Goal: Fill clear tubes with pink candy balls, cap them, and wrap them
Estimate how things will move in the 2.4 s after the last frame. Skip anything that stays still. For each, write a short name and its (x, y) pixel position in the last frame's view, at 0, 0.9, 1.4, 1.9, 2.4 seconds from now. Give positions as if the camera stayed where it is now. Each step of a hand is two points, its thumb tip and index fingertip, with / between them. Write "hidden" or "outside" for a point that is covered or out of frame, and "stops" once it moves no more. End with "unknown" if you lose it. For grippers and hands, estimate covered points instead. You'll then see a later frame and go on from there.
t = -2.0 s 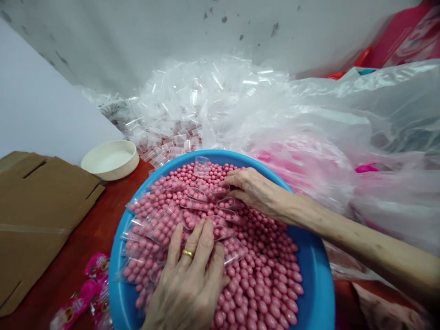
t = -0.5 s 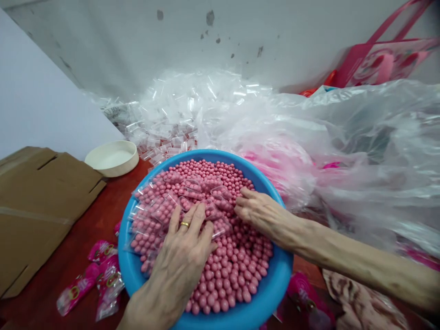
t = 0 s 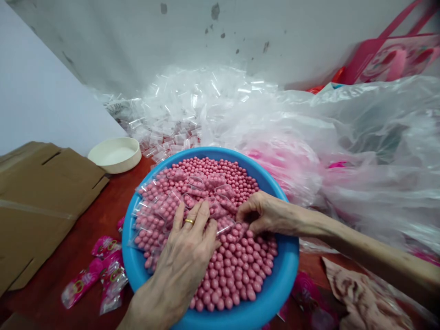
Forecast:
clear plastic candy tube: (241, 223) (241, 221) (242, 217) (246, 223) (249, 236)
left hand: (212, 232)/(214, 224) (215, 230)/(214, 223) (215, 229)/(215, 223) (222, 236)/(221, 217) (242, 243)/(246, 245)
right hand: (249, 232)/(246, 234) (245, 238)/(243, 227) (242, 227)/(249, 226) (252, 230)/(257, 236) (251, 249)/(277, 253)

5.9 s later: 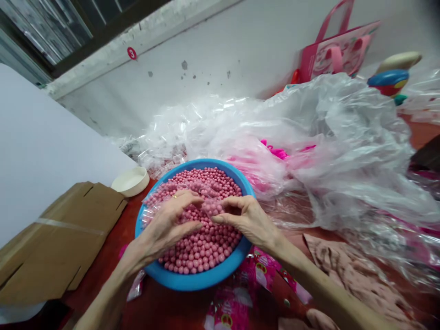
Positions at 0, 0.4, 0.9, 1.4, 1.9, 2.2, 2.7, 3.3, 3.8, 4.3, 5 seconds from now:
clear plastic candy tube: (210, 209) (211, 218) (199, 221) (194, 223) (198, 228) (198, 224) (196, 222) stops
beige cloth: (309, 322) (309, 322) (309, 322) (309, 322) (309, 322) (309, 322) (309, 322) outside outside outside outside
left hand: (202, 221)/(205, 203) (212, 222)/(214, 214) (196, 226)/(193, 216) (192, 228)/(186, 220) (197, 232)/(198, 223) (194, 229)/(190, 214) (196, 220)/(192, 218) (285, 329)/(298, 310) (323, 324)/outside (245, 322)/(249, 308) (210, 296)/(212, 277)
right hand: (213, 216)/(224, 222) (213, 228)/(218, 233) (223, 228)/(222, 234) (205, 208)/(207, 212) (193, 217)/(188, 216) (218, 198)/(214, 192) (286, 270)/(273, 261) outside outside (306, 289)/(298, 290) (241, 290)/(237, 288)

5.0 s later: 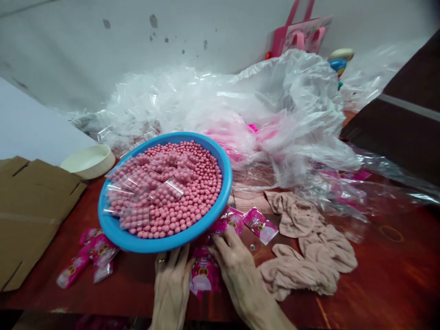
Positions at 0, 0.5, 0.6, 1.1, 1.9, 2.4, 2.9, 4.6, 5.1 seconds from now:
pink printed wrapper: (203, 271) (203, 271) (199, 274) (205, 273) (204, 265) (205, 267) (186, 275) hidden hidden
left hand: (188, 258)/(190, 242) (183, 273)/(186, 254) (183, 273)/(188, 255) (202, 266)/(206, 262) (203, 260)/(197, 255) (207, 264)/(204, 260) (182, 268)/(182, 261) unknown
right hand: (216, 246)/(213, 245) (206, 265)/(205, 269) (206, 261)/(205, 271) (210, 279)/(211, 253) (212, 277)/(212, 279) (245, 277)/(236, 260) (231, 213)/(223, 213) (231, 135)/(232, 131) (241, 121)/(242, 122)

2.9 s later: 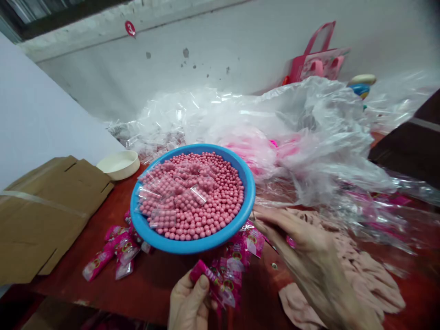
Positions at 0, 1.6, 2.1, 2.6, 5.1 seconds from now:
bunch of bright pink caps: hidden hidden (272, 141) (261, 129) (217, 186)
right hand: (260, 222)/(251, 222) (250, 149)/(251, 145) (262, 137)/(262, 138) (251, 123)/(249, 130) (268, 126)/(269, 125)

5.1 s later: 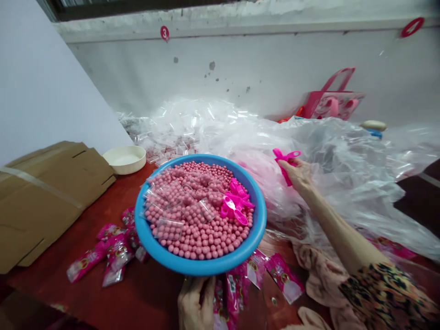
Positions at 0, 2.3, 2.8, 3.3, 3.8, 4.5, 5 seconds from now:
clear tube of pink candy: hidden (216, 178) (219, 177) (221, 196) (194, 246) (193, 268) (201, 271)
bright pink flip cap: hidden hidden hidden hidden hidden (234, 228) (216, 253)
right hand: (284, 152)/(284, 151) (223, 181)/(222, 173) (216, 175)/(215, 169) (223, 193)/(220, 195) (236, 204)/(227, 205) (223, 203)/(223, 214) (228, 265)/(221, 241)

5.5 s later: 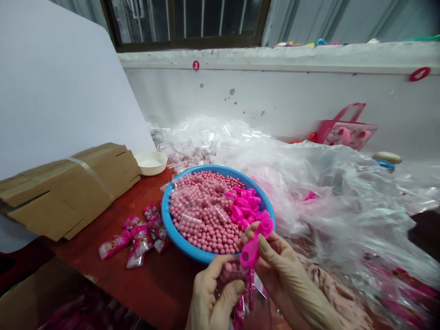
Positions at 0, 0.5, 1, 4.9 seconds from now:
clear tube of pink candy: (232, 273) (235, 283) (232, 289) hidden
bright pink flip cap: (254, 246) (248, 264) (243, 278) hidden
left hand: (240, 279)/(238, 260) (243, 282)/(247, 265) (245, 287)/(253, 272) unknown
right hand: (257, 239)/(255, 230) (247, 261)/(256, 257) (246, 269)/(255, 277) unknown

